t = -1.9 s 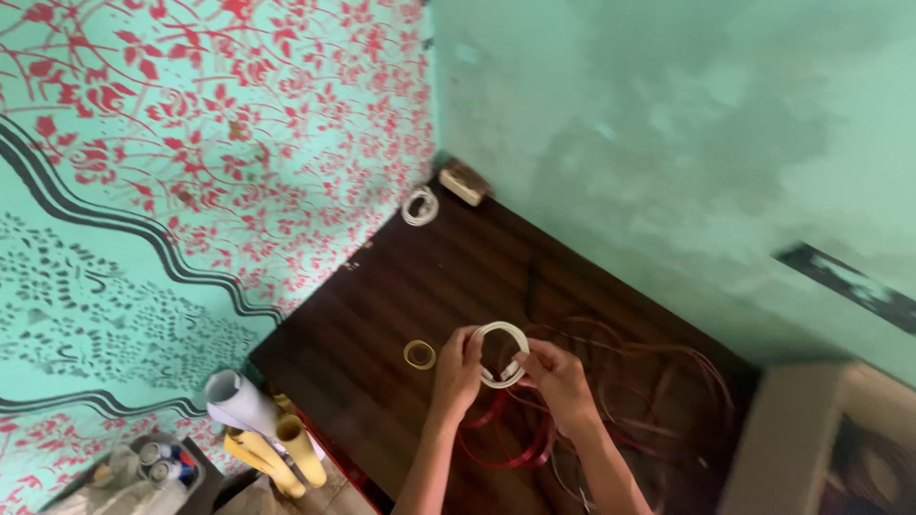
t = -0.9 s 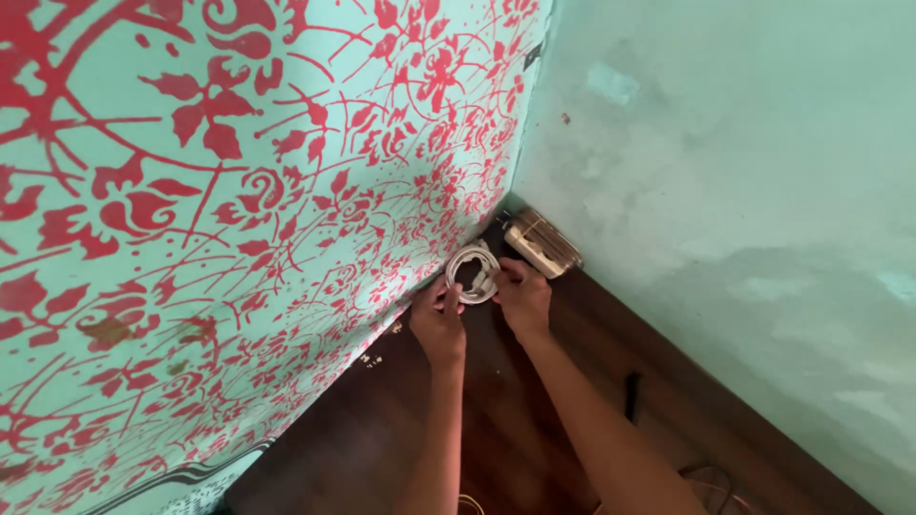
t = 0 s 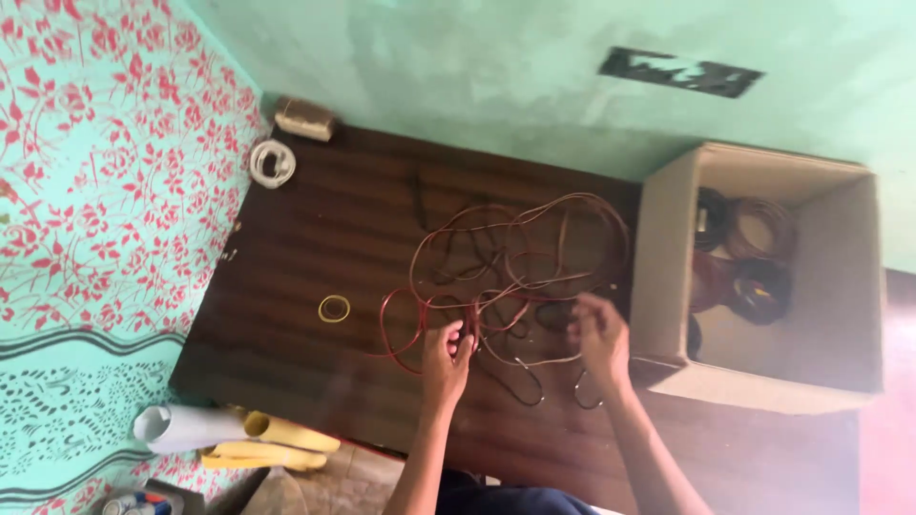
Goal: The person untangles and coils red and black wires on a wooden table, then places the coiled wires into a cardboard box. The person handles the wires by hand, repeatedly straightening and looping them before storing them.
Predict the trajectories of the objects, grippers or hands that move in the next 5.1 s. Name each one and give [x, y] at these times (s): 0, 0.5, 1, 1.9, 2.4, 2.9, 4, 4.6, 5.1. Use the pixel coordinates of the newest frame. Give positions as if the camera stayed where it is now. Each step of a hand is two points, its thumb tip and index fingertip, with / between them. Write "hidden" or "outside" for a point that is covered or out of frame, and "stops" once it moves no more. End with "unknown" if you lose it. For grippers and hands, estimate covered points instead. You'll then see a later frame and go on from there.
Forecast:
cardboard box: [756, 275] [756, 275] [698, 276] [633, 245] [624, 239] stops
short red wire: [522, 293] [522, 293] [522, 293] [522, 293] [522, 293] [522, 293] [460, 331] [404, 260] [555, 225]
left hand: [468, 335]/[459, 322] [572, 305]/[568, 291] [610, 249]/[594, 226] [556, 242]/[542, 247] [540, 235]/[521, 237] [376, 322]/[373, 316] [445, 294]/[442, 295] [319, 244]/[337, 243] [299, 325]/[310, 339]
right hand: [586, 310]/[581, 298] [694, 327]/[708, 304] [696, 377]/[692, 358] [749, 261]/[752, 241] [730, 250]/[733, 239] [531, 247]/[522, 226] [472, 303]/[472, 280] [432, 346]/[422, 341] [652, 202]/[630, 204]

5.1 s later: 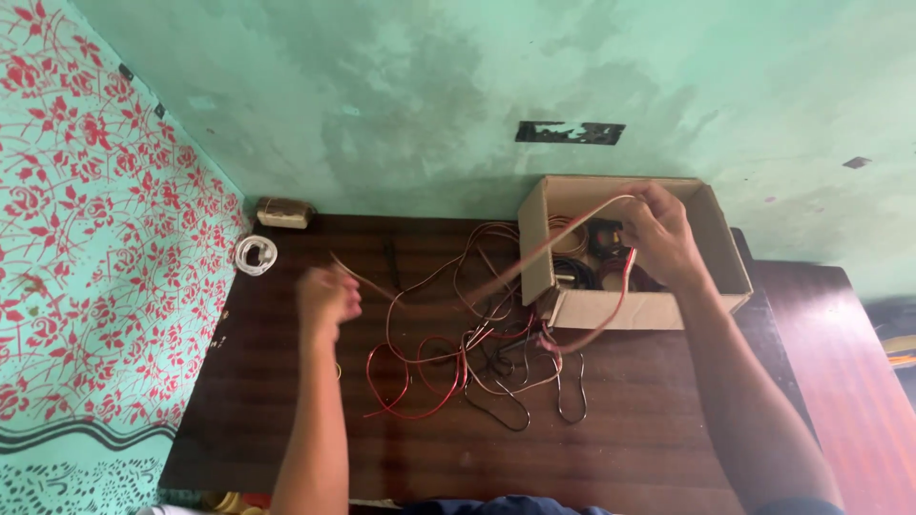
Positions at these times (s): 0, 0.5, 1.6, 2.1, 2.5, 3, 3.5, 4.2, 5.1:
short red wire: [565, 233] [545, 239] [541, 255] [541, 262] [550, 264] [530, 261] [530, 290] [526, 278] [539, 273]
left hand: [339, 268]/[345, 283] [490, 238]/[496, 242] [521, 278]/[535, 278] [533, 312]/[524, 323] [516, 311]/[509, 323] [519, 269]/[516, 236] [527, 259]/[526, 268] [516, 232]/[512, 273] [522, 241]/[530, 272]
right hand: [622, 199]/[607, 201] [588, 247]/[580, 240] [562, 272]/[545, 276] [583, 261]/[577, 265] [594, 259]/[585, 268] [557, 265]/[549, 290] [551, 270]/[560, 307] [551, 264]/[540, 296] [565, 262]/[553, 286]

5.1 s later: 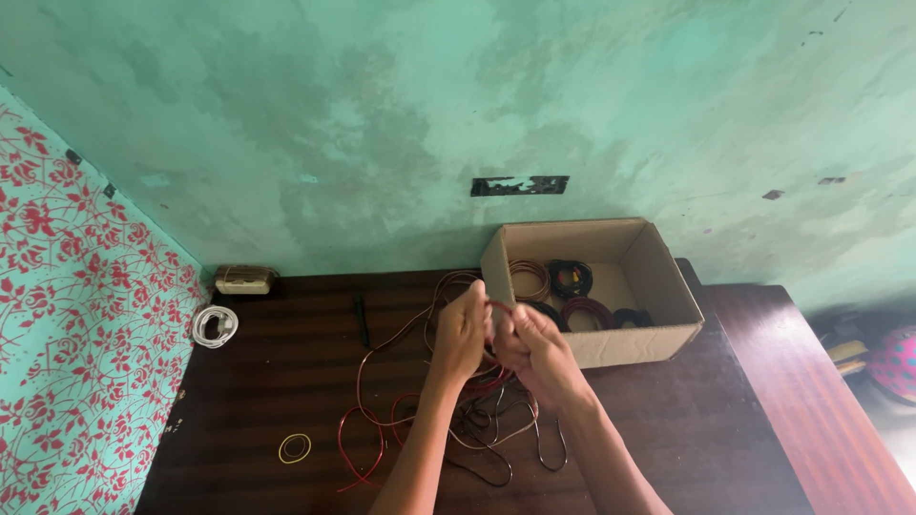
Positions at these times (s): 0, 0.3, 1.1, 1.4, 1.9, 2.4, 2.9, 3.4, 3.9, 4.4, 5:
short red wire: [495, 322] [544, 285] [532, 308] [504, 291] [510, 293] [504, 302] [503, 319] [500, 326] [499, 335] [506, 331] [587, 307]
left hand: [478, 289]/[490, 318] [488, 350]/[492, 350] [402, 263]/[390, 274] [446, 283]/[452, 288] [465, 323]/[470, 318] [499, 351]/[492, 336] [482, 319]/[496, 296] [496, 308]/[497, 285] [486, 299]/[495, 318] [496, 278]/[494, 307] [575, 264]/[572, 298]
right hand: [521, 306]/[512, 331] [585, 273]/[575, 290] [581, 298]/[572, 324] [525, 306]/[505, 318] [531, 305]/[510, 309] [544, 296]/[528, 308] [536, 307]/[533, 327] [525, 304]/[531, 337] [521, 304]/[530, 335] [523, 305]/[514, 332] [614, 308]/[591, 329]

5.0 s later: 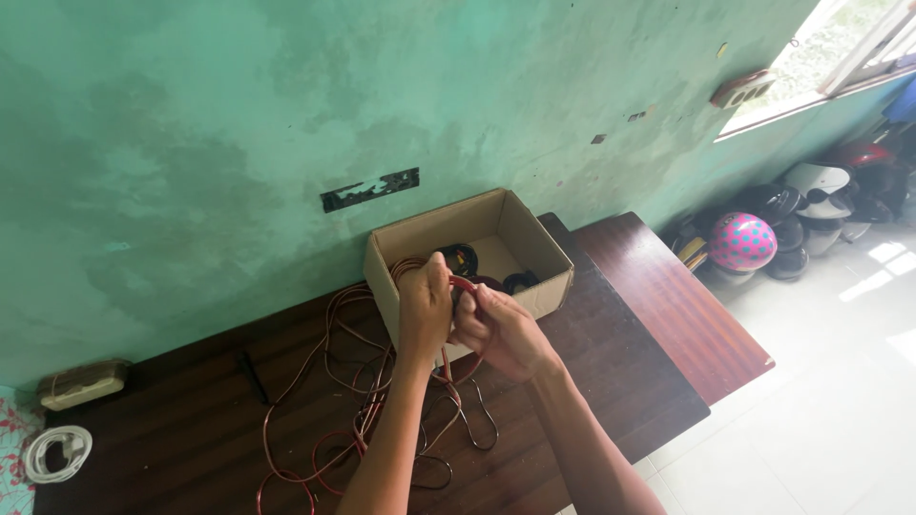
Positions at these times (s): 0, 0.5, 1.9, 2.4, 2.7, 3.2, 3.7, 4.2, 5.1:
short red wire: [461, 293] [469, 295] [543, 263] [434, 302] [400, 302] [403, 309] [404, 329] [400, 333] [387, 340]
left hand: [436, 258]/[447, 289] [446, 263]/[455, 294] [482, 316]/[484, 317] [341, 303]/[338, 321] [323, 289]/[341, 291] [416, 331]/[409, 315] [389, 322]/[387, 300] [374, 316]/[384, 307] [360, 327]/[370, 312]
right hand: [484, 286]/[471, 312] [493, 286]/[477, 312] [581, 244]/[563, 254] [458, 278]/[448, 302] [414, 299]/[399, 314] [428, 300]/[410, 306] [423, 303]/[421, 329] [414, 313]/[404, 318] [399, 332]/[400, 313]

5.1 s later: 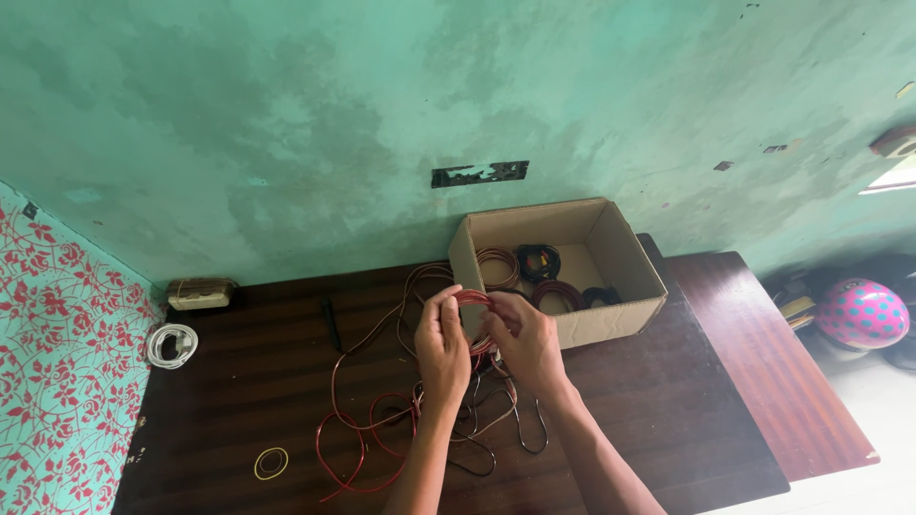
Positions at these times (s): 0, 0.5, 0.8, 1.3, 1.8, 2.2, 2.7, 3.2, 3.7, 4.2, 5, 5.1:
short red wire: [474, 318] [486, 320] [484, 318] [481, 322] [566, 302] [592, 251] [577, 267] stops
left hand: [454, 298]/[464, 287] [470, 303]/[476, 282] [469, 301]/[478, 283] [467, 302]/[468, 283] [552, 296]/[549, 278] [575, 241]/[567, 228] [556, 273]/[559, 274] [556, 272]/[559, 270] [557, 273]/[558, 263] [536, 262]/[527, 246] [372, 396]/[370, 385] [380, 415]/[378, 406]
right hand: [487, 314]/[491, 295] [496, 307]/[498, 287] [495, 307]/[498, 284] [501, 318]/[501, 299] [584, 299]/[589, 284] [608, 257]/[608, 257] [587, 280]/[585, 280] [599, 289]/[591, 276] [597, 285]/[592, 280] [600, 265]/[594, 253] [474, 388]/[469, 381] [487, 407]/[478, 399]

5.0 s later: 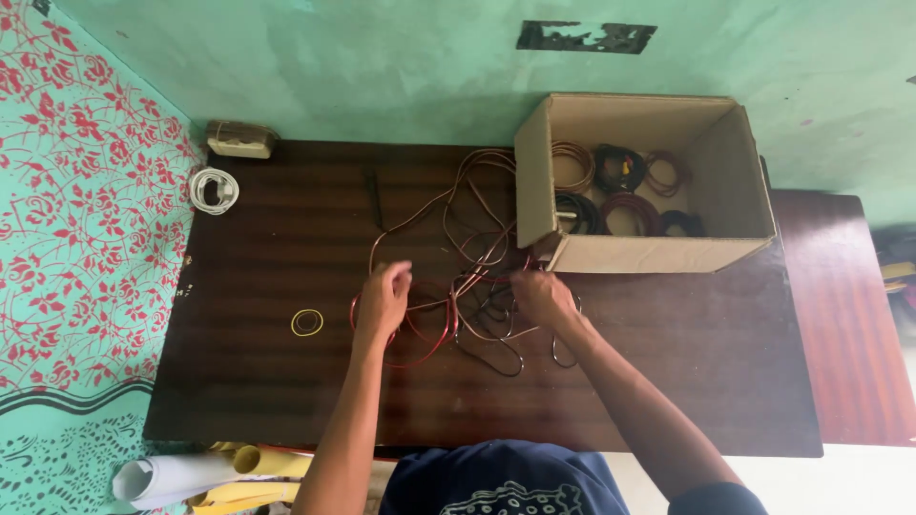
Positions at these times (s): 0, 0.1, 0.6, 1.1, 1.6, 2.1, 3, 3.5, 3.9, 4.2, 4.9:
long reddish-brown wire: [451, 229] [451, 229] [468, 251] [555, 165] [534, 191] [596, 146] [506, 189] [475, 146] [512, 130] [485, 95] [479, 232]
left hand: [412, 272]/[411, 260] [416, 291]/[416, 281] [483, 284]/[482, 269] [433, 197]/[434, 198] [520, 208]/[521, 206] [468, 201]/[469, 207] [478, 205]/[480, 197] [376, 184]/[383, 194] [407, 233]/[417, 247] [405, 191]/[420, 192] [444, 241]/[433, 209]
right hand: [517, 285]/[512, 276] [524, 305]/[516, 295] [548, 314]/[544, 302] [799, 169]/[805, 156] [577, 221]/[584, 180] [851, 114]/[830, 119] [536, 203]/[532, 192] [589, 238]/[576, 203] [627, 217]/[612, 203] [519, 263]/[510, 258] [520, 220]/[508, 207]

